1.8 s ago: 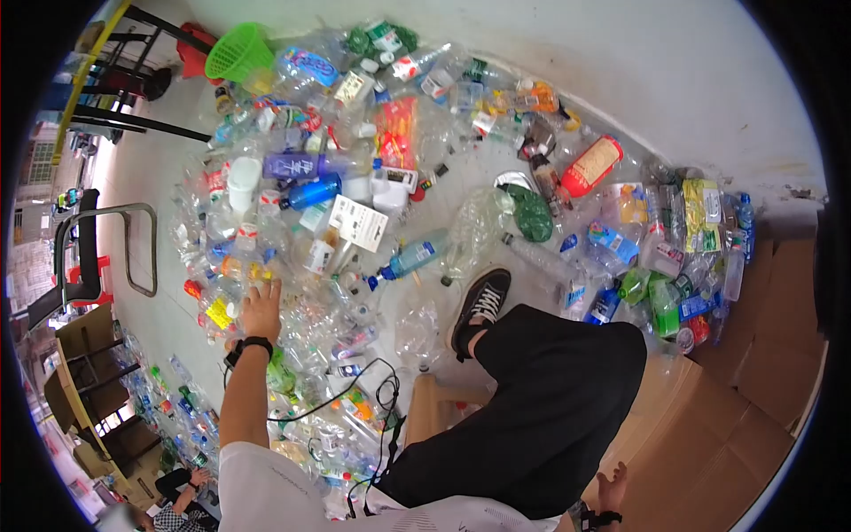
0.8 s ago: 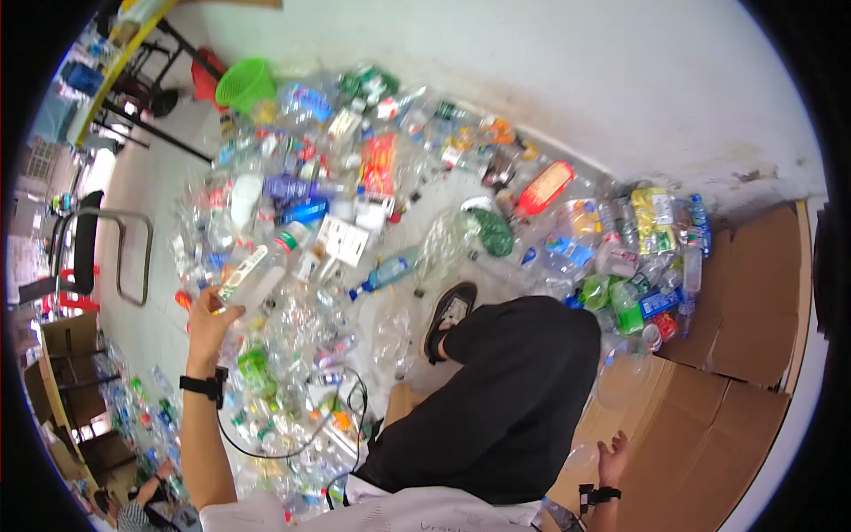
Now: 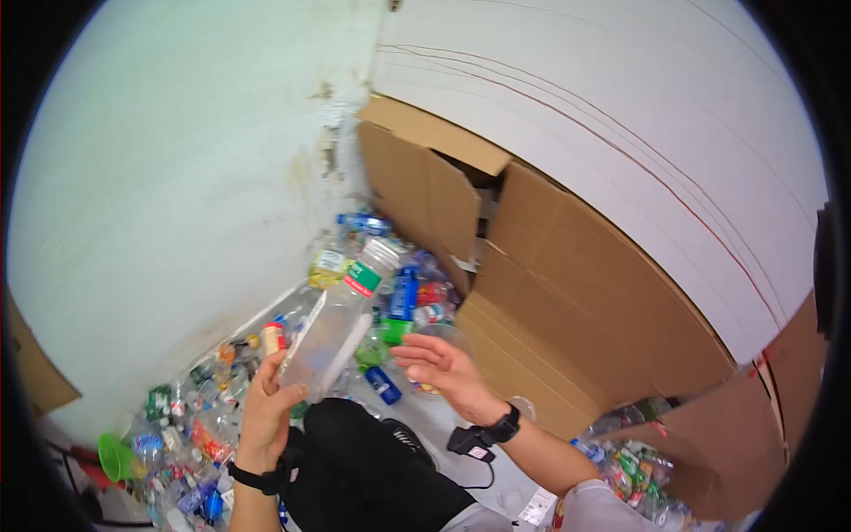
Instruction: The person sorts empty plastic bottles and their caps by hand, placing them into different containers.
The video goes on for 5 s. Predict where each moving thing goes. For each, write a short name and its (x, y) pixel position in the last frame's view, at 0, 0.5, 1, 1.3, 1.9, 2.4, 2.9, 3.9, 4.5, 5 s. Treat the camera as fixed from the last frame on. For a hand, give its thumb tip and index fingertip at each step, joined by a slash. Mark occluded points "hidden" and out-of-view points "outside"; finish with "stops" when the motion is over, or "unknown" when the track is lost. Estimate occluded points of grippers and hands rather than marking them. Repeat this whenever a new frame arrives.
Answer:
clear bottle with green and red neck label: (332, 326) (480, 357) (490, 401) (493, 426) (484, 442) (486, 444) (484, 441) (483, 419) stops
small white bottle cap: (383, 251) (525, 302) (473, 387) hidden hidden hidden hidden hidden hidden hidden
left hand: (305, 391)/(296, 355) (454, 410)/(439, 374) (479, 403)/(479, 369) (481, 419)/(480, 406) (483, 433)/(478, 422) (481, 429)/(474, 420) (479, 420)/(472, 421) (460, 407)/(453, 411) (460, 404)/(452, 401) (460, 408)/(453, 403)
right hand: (413, 369)/(408, 338) (482, 371)/(475, 350) (491, 424)/(501, 392) (500, 439)/(498, 414) (497, 441)/(496, 427) (490, 446)/(488, 431) (493, 443)/(490, 422) (497, 427)/(497, 402) (492, 433)/(496, 405) (492, 434)/(496, 406)

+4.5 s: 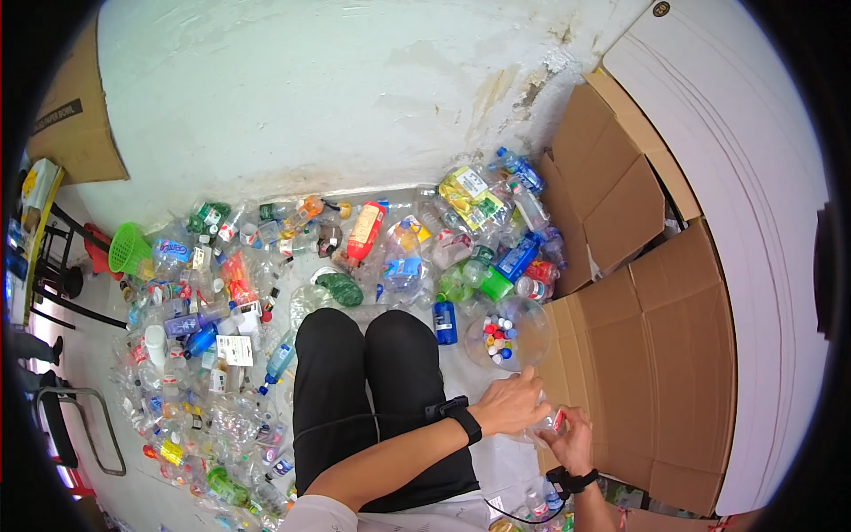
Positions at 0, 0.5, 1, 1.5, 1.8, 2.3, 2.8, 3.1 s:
clear bottle with green and red neck label: (547, 422) (545, 422) (546, 416) (564, 450) (566, 446) (567, 442) (561, 448) (546, 458)
left hand: (548, 398)/(537, 388) (545, 401)/(535, 390) (548, 372)/(544, 344) (541, 370)/(539, 340) (549, 372)/(545, 345) (526, 339)/(543, 347) (507, 328)/(561, 347) (504, 330)/(555, 348)
right hand: (540, 436)/(560, 413) (539, 436)/(559, 414) (546, 439)/(565, 419) (560, 463)/(574, 448) (575, 453)/(580, 445) (577, 445)/(582, 439) (559, 461)/(573, 456) (540, 469)/(549, 469)

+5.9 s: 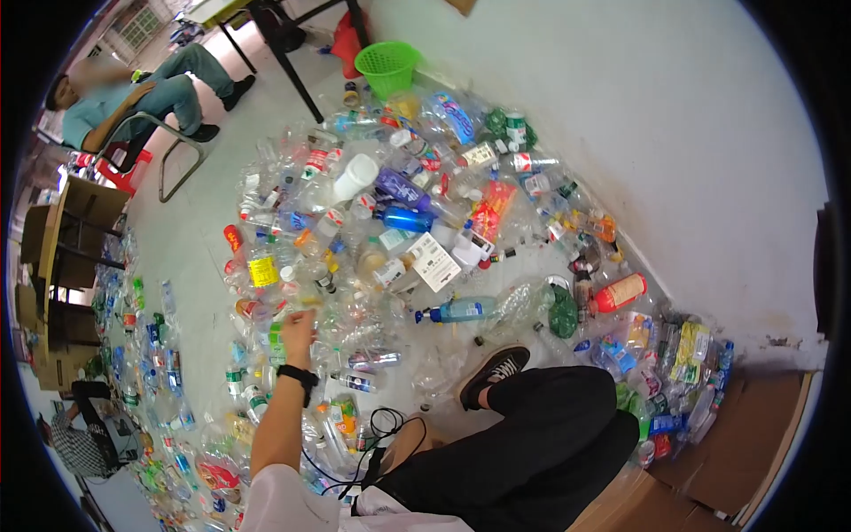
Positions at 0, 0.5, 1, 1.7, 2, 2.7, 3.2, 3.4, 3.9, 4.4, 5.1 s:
large clear plastic bottle: (303, 277) (311, 274) (298, 289) (510, 274) (721, 401) outside outside outside outside outside outside
wide white bottle cap: (287, 274) (292, 270) (270, 285) (426, 195) (728, 297) outside outside outside outside outside outside

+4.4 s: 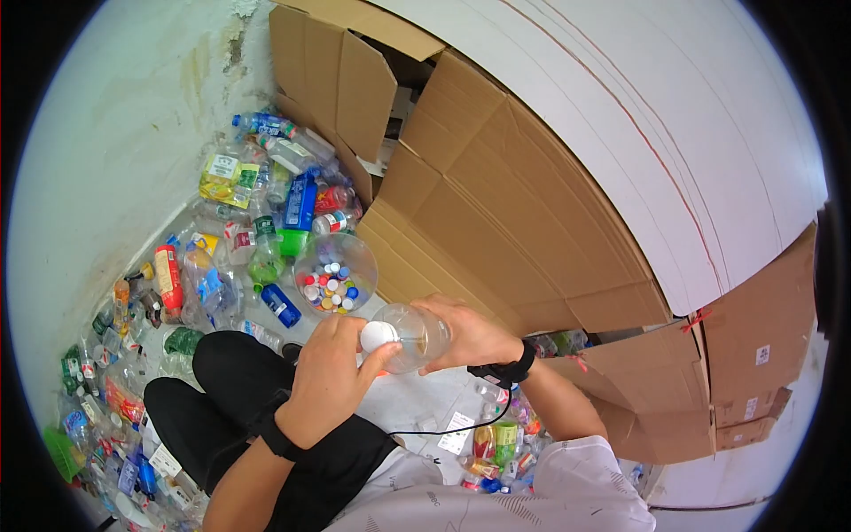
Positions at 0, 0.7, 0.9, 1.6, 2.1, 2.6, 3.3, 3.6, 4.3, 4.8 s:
large clear plastic bottle: (411, 338) (410, 344) (411, 343) (442, 341) (473, 338) (478, 328) (476, 328) (449, 338) (360, 243) (303, 216)
wide white bottle cap: (378, 338) (376, 347) (378, 346) (340, 312) (318, 291) (318, 291) (318, 291) (318, 291) (318, 291) hidden
left hand: (392, 356)/(370, 333) (386, 356)/(383, 323) (391, 363)/(386, 330) (355, 306)/(343, 259) (354, 343)/(337, 296) (336, 348)/(316, 301) (326, 345)/(305, 299) (322, 345)/(300, 298) (291, 368)/(259, 316) (178, 420)/(140, 378)
right hand: (430, 378)/(410, 316) (429, 376)/(414, 317) (428, 373)/(417, 314) (454, 369)/(459, 323) (477, 356)/(476, 330) (472, 335)/(470, 318) (471, 342)/(470, 321) (454, 362)/(473, 337) (343, 276)/(363, 215) (362, 297)/(367, 256)

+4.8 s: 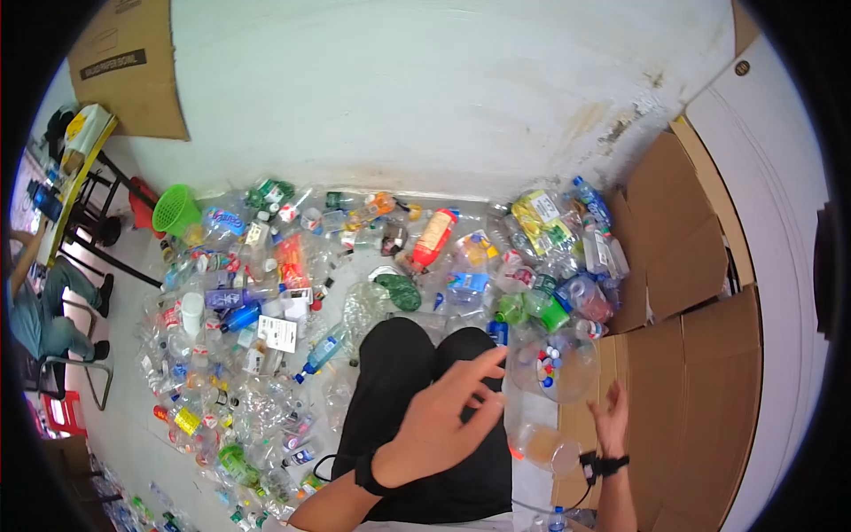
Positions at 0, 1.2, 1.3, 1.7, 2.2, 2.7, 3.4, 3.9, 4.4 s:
clear water bottle with red and white label: hidden (213, 325) (213, 325) (213, 325) (217, 322) (223, 337) (477, 206) (612, 354) (581, 454)
left hand: (494, 404)/(500, 350) (310, 373)/(300, 366) (294, 376)/(285, 373) (230, 361)/(216, 363) (229, 346)/(204, 337) (224, 351)/(209, 355) (461, 280)/(452, 194) (606, 392)/(631, 329) (577, 374)/(600, 307)
right hand: (593, 404)/(618, 381) (541, 480)/(545, 474) (543, 481)/(546, 476) (555, 485)/(554, 480) (549, 483)/(550, 483) (569, 477)/(573, 470) (600, 367)/(613, 343) (644, 381)/(646, 361) (614, 457)/(599, 448)

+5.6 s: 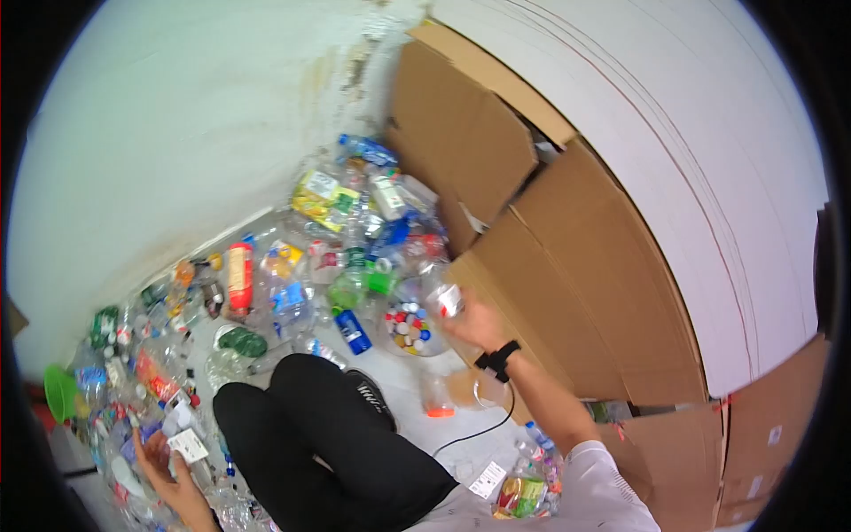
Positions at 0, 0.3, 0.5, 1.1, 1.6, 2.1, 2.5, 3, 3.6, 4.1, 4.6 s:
clear water bottle with red and white label: (445, 295) (422, 230) stops
clear water bottle with red and white label: hidden hidden hidden (160, 512) (168, 521) (130, 460) (115, 303) (399, 263) (480, 399) (442, 344) (363, 215)
left hand: (174, 457)/(135, 431) (203, 505)/(175, 491) (206, 518)/(191, 513) (175, 520)/(155, 523) (177, 530)/outside (140, 504)/(119, 476) (104, 395)/(97, 340) (379, 338)/(365, 292) (419, 373)/(396, 323) (196, 435)/(175, 406) (234, 523)/(227, 517)
right hand: (452, 325)/(466, 296) (423, 259)/(435, 213) (423, 317)/(427, 276) (497, 388)/(502, 363) (485, 402)/(492, 378) (459, 372)/(468, 340) (455, 363)/(467, 328) (481, 345)/(470, 319) (506, 393)/(478, 390) (444, 336)/(439, 339) (408, 279)/(426, 236)

